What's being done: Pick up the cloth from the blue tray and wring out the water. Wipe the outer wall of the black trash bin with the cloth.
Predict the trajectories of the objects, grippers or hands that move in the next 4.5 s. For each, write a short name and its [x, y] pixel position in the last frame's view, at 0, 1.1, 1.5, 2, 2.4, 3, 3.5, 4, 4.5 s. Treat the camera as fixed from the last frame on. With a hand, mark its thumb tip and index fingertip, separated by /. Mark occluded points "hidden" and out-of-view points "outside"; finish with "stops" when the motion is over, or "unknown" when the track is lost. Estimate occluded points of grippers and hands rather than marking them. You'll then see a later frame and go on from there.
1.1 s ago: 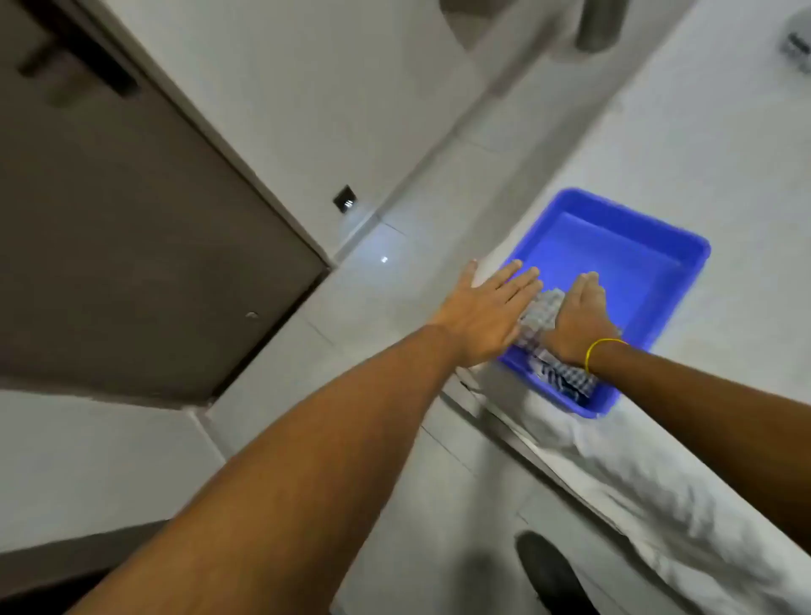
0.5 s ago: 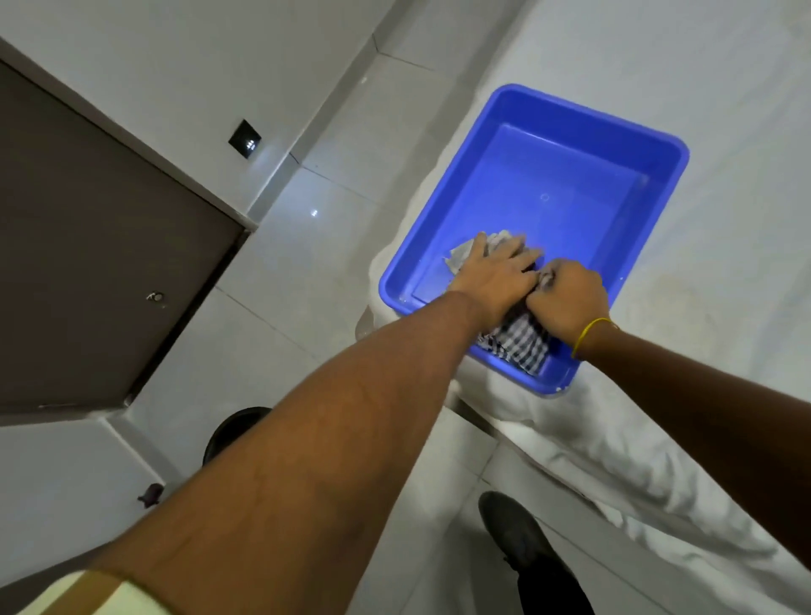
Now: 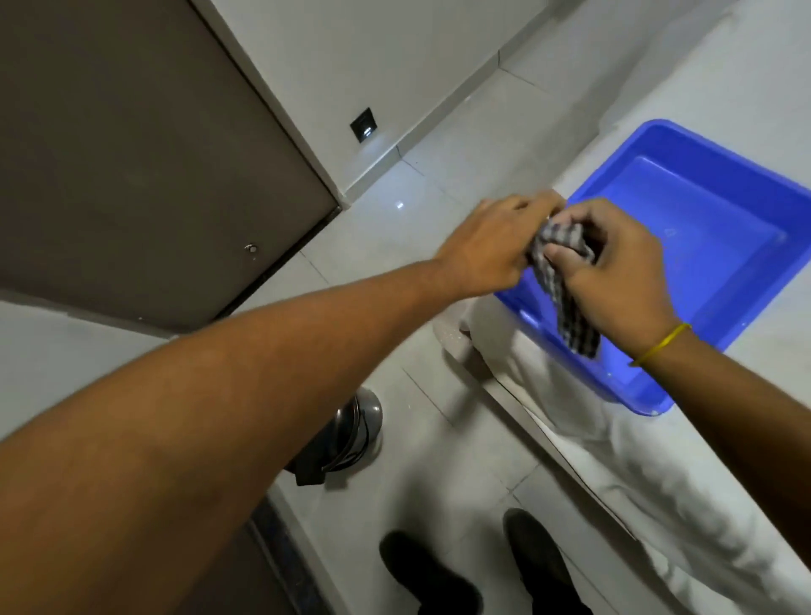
checkered cloth: [566, 279] [368, 395] [353, 402] [359, 427] [357, 425] [353, 418] [329, 433] [356, 415] [369, 407]
black pedal trash bin: [332, 434] [329, 437] [328, 448] [335, 452] [331, 453] [332, 457] [342, 469] [347, 476] [348, 478]
left hand: [526, 257]/[546, 223] [352, 382]/[339, 374] [346, 410]/[343, 403] [341, 440]/[338, 422] [333, 430]/[329, 415] [334, 437]/[331, 420] [371, 504]/[372, 494] [354, 483]/[353, 461] [336, 483]/[335, 459]
right hand: [553, 252]/[555, 229] [372, 387]/[366, 385] [357, 422]/[349, 402] [357, 457]/[349, 437] [350, 449]/[342, 430] [345, 444]/[336, 422] [336, 440]/[325, 435] [355, 418]/[346, 414] [367, 410]/[364, 410]

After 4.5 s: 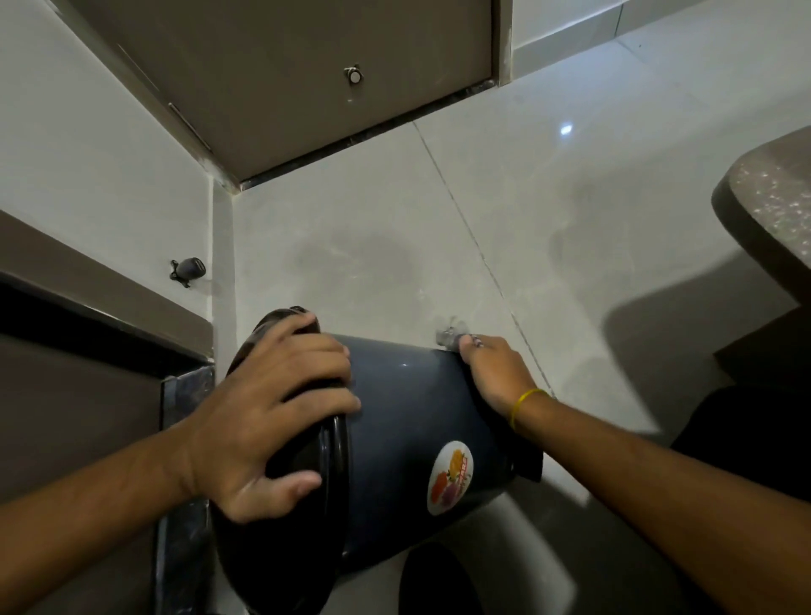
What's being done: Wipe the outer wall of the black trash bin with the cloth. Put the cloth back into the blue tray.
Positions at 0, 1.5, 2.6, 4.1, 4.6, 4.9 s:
checkered cloth: [456, 336] [388, 366] [490, 344] [531, 311] [574, 125] [592, 65]
black pedal trash bin: [370, 454] [374, 470] [372, 428] [404, 414] [452, 318] [471, 307]
left hand: [336, 447]/[358, 389] [401, 547]/[387, 498] [360, 473]/[359, 422] [448, 400]/[427, 380] [558, 197]/[519, 209] [551, 132]/[546, 121]
right hand: [457, 333]/[445, 339] [394, 377]/[363, 364] [477, 368]/[458, 341] [504, 275]/[492, 292] [564, 72]/[557, 75] [607, 2]/[565, 34]

